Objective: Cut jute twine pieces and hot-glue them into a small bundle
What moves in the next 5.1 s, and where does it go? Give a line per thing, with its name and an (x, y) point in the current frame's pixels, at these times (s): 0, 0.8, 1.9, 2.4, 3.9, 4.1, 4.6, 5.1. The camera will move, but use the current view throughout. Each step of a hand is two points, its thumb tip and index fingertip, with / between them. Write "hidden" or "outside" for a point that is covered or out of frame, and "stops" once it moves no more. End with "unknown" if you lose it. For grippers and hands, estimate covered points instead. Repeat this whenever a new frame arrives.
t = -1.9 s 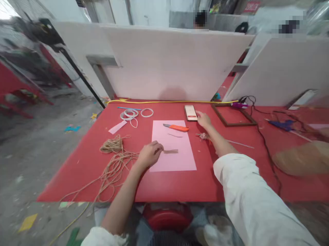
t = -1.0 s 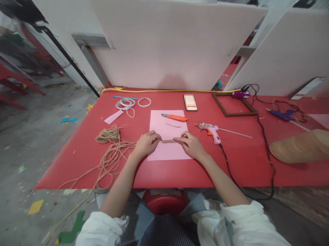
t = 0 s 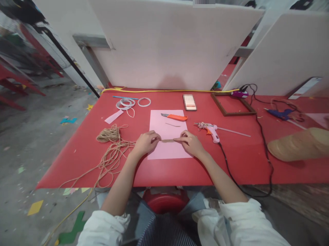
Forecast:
left hand: (157, 140)/(161, 141) (158, 140)/(161, 141) (158, 140)/(160, 140) (159, 139)/(161, 140) (157, 140)/(159, 141) (156, 140)/(158, 140) (157, 139)/(158, 139) (161, 125)/(164, 129)
right hand: (182, 140)/(173, 140) (183, 140)/(173, 140) (181, 140)/(174, 141) (182, 140)/(174, 141) (182, 140)/(173, 141) (182, 140)/(174, 141) (160, 137)/(162, 139) (160, 125)/(160, 126)

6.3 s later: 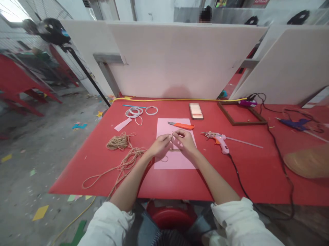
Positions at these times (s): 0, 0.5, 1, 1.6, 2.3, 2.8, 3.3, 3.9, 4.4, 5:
orange utility knife: (181, 126) (181, 126) (179, 125) (179, 134) (180, 137) (179, 135) (177, 134) stops
left hand: (174, 135)/(172, 142) (174, 135)/(170, 143) (171, 134)/(172, 139) (163, 133)/(165, 135) (164, 134)/(166, 136) (164, 135)/(168, 136) (163, 134)/(165, 137) (162, 135)/(164, 136) (159, 133)/(162, 134) (164, 133)/(166, 136)
right hand: (173, 133)/(173, 136) (174, 133)/(174, 136) (181, 126)/(182, 123) (182, 138)/(181, 133) (181, 139)/(180, 134) (182, 137)/(180, 130) (177, 138)/(178, 131) stops

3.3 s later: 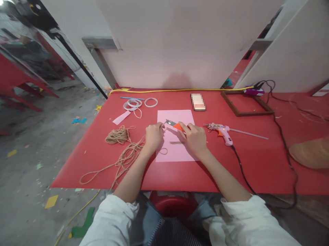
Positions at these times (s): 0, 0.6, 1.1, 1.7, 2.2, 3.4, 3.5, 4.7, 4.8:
orange utility knife: (177, 126) (177, 126) (178, 125) (177, 126) (178, 125) (190, 123) (190, 123) (194, 126) (194, 126)
left hand: (163, 127)/(166, 129) (162, 128)/(164, 129) (159, 126)/(162, 127) (164, 126)/(166, 129) (164, 127)/(165, 129) (171, 128)/(167, 131) (171, 130)/(168, 132) (175, 129)/(175, 134) (174, 128)/(175, 132)
right hand: (178, 130)/(179, 123) (179, 129)/(179, 122) (179, 127)/(179, 123) (178, 128)/(178, 122) (180, 127)/(180, 124) (191, 125)/(191, 122) (191, 126)/(191, 122) (184, 117)/(185, 122) (178, 118)/(179, 124)

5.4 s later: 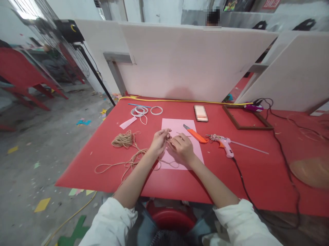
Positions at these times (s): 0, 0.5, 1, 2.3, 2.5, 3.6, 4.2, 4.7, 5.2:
left hand: (171, 128)/(170, 131) (174, 132)/(175, 126) (177, 133)/(177, 132) (179, 135)/(178, 140) (178, 134)/(177, 140) (181, 136)/(181, 143) (182, 139)/(181, 142) (181, 136)/(180, 141) (178, 131)/(174, 140)
right hand: (169, 142)/(169, 144) (175, 132)/(174, 137) (176, 135)/(177, 138) (177, 135)/(179, 138) (176, 135)/(178, 138) (178, 133)/(177, 135) (177, 135)/(178, 137) (178, 133)/(179, 137) (183, 130)/(185, 131)

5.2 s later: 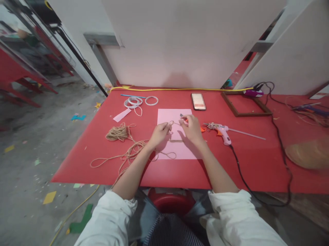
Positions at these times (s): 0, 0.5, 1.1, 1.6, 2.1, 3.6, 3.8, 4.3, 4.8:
orange utility knife: (200, 128) (189, 119) (181, 127) (183, 124) (182, 123) (185, 120) stops
left hand: (173, 122)/(169, 131) (165, 120)/(165, 129) (166, 125)/(168, 130) (165, 132)/(169, 133) (161, 129)/(164, 131) (159, 117)/(156, 125) (158, 116)/(154, 124) (158, 116)/(154, 125) (160, 118)/(157, 126)
right hand: (179, 120)/(181, 121) (192, 124)/(192, 119) (183, 130)/(182, 123) (184, 127)/(184, 121) (182, 126)/(182, 119) (183, 124)/(185, 121) (184, 124)/(185, 122) (205, 104)/(202, 102) (169, 120)/(166, 118)

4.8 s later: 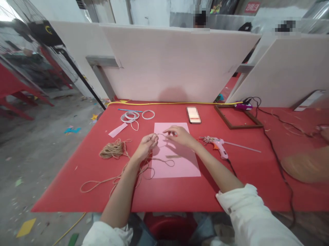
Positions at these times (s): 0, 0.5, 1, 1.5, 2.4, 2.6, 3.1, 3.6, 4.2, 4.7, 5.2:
orange utility knife: (183, 137) (183, 137) (183, 137) (183, 137) (182, 140) (179, 143) (178, 143) (191, 132) (184, 136) (193, 139) (193, 139)
left hand: (158, 135)/(155, 143) (160, 141)/(160, 144) (156, 138)/(157, 135) (169, 137)/(170, 142) (159, 138)/(161, 143) (160, 139)/(161, 143) (162, 141)/(163, 144) (166, 147)/(168, 149) (165, 140)/(165, 144) (167, 142)/(166, 148) (168, 143)/(168, 147)
right hand: (167, 136)/(164, 134) (174, 137)/(172, 137) (175, 134)/(172, 133) (168, 137)/(166, 133) (184, 142)/(183, 137) (180, 145)/(180, 139) (178, 145)/(179, 138) (190, 134)/(192, 129) (183, 137)/(184, 132) (173, 142)/(173, 142) (173, 142)/(174, 145)

